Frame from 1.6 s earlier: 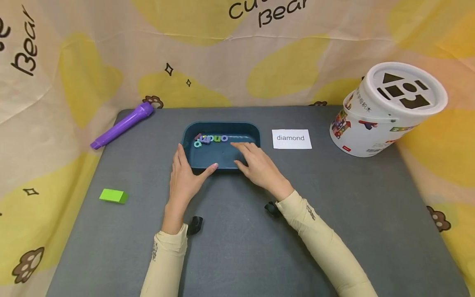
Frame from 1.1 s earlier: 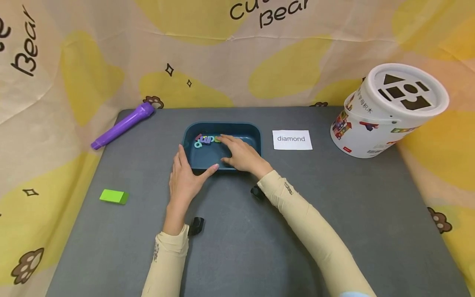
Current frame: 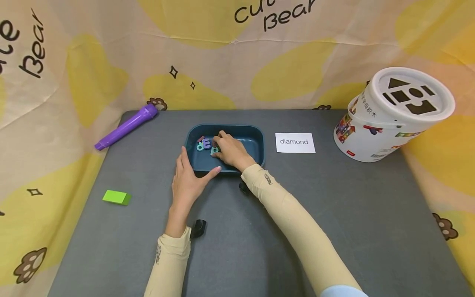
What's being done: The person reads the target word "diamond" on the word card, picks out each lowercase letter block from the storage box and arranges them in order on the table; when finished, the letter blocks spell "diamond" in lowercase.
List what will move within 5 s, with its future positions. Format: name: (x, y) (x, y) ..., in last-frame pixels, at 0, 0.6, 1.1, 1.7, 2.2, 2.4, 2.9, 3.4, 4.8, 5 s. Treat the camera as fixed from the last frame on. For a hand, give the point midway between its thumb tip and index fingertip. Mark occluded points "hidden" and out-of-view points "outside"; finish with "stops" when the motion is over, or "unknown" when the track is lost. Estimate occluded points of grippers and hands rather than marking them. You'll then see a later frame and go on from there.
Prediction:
teal letter d: (215, 151) (221, 155) (251, 148) (280, 158) (274, 167) stops
purple letter m: (206, 144) (206, 144) (206, 144) (206, 144) (206, 144) (206, 144) (206, 144) (206, 144) (214, 151) hidden
right hand: (210, 151) (217, 155) (245, 149) (277, 156) (272, 165) (271, 163) (253, 144) (212, 148) (207, 152) (209, 151)

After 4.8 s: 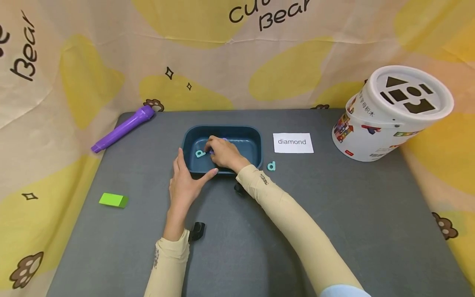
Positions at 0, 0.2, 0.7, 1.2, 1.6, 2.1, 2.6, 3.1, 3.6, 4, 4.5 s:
red letter i: hidden hidden hidden (215, 148) (234, 143) (287, 146) (281, 165) (278, 166) (279, 167) hidden hidden
purple letter m: (211, 152) hidden hidden hidden (231, 155) stops
right hand: (204, 153) (206, 152) (206, 151) (209, 150) (230, 144) (280, 147) (277, 163) (274, 164) (273, 160) (258, 147) (222, 155)

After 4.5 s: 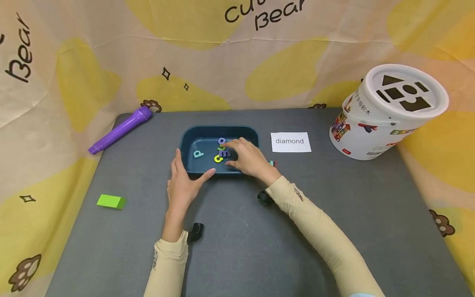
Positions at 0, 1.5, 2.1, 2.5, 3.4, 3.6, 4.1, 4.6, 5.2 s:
yellow letter a: (218, 158) (259, 142) (286, 157) (283, 165) hidden hidden (283, 165) stops
right hand: (220, 155) (255, 144) (282, 159) (279, 166) (257, 148) (245, 146) (225, 154) stops

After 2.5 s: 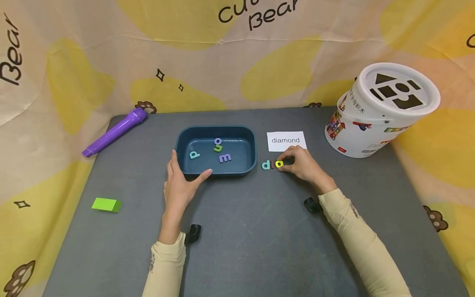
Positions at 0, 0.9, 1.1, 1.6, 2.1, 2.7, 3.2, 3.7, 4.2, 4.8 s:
purple letter m: (225, 158) (225, 158) (225, 158) (223, 158) (223, 158) (224, 156) (250, 143) (289, 151) (292, 162) (291, 164)
right hand: (276, 165) (253, 148) (241, 146) (221, 154) (220, 158) (221, 157) (248, 145) (286, 152) (289, 162) (288, 165)

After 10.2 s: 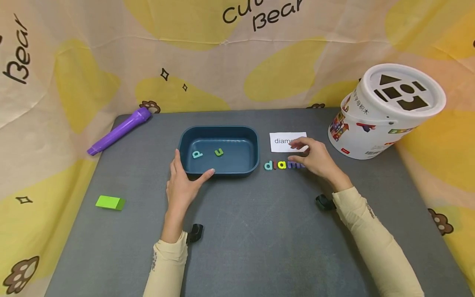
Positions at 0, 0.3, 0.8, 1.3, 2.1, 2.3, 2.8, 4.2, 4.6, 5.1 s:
green letter n: (219, 152) (219, 152) (219, 152) (218, 152) (226, 153) (234, 148) (268, 146) (312, 163) stops
right hand: (287, 152) (252, 148) (219, 152) (214, 155) (219, 155) (229, 151) (264, 147) (303, 155) (254, 144) (210, 159)

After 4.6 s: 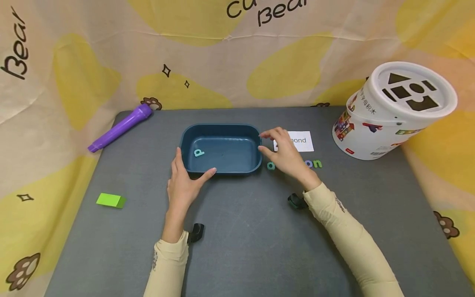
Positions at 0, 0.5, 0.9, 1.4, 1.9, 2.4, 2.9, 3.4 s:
teal letter d: (198, 153) (198, 153) (198, 153) (201, 155) (215, 158) (235, 147) (264, 144) (304, 147)
right hand: (257, 143) (211, 158) (199, 157) (199, 161) (212, 159) (226, 149) (259, 145) (301, 145)

